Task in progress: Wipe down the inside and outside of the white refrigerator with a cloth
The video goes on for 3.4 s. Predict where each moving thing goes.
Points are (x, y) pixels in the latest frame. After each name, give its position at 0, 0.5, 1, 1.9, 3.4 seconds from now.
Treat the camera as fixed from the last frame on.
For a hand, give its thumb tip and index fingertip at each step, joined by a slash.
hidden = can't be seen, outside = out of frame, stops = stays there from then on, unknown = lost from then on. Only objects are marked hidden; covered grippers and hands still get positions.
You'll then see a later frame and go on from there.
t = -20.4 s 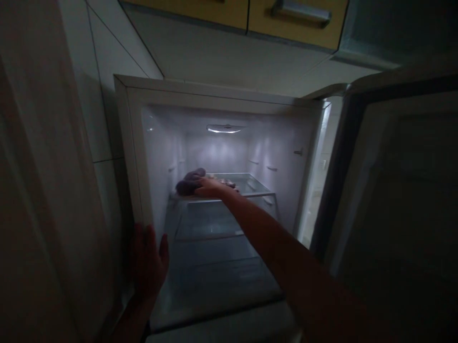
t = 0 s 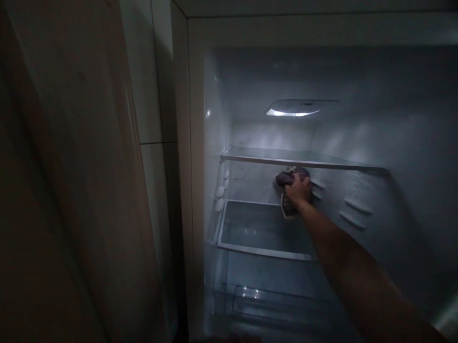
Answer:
dark gray cloth: (293, 188) (238, 198) (280, 205) (257, 215) (273, 277)
clear plastic drawer: (278, 306) (278, 306) (278, 306) (278, 306) outside
right hand: (284, 185)/(287, 175) (231, 200)/(233, 191) (270, 210)/(274, 205) (241, 223)/(244, 212) (262, 298)/(263, 270)

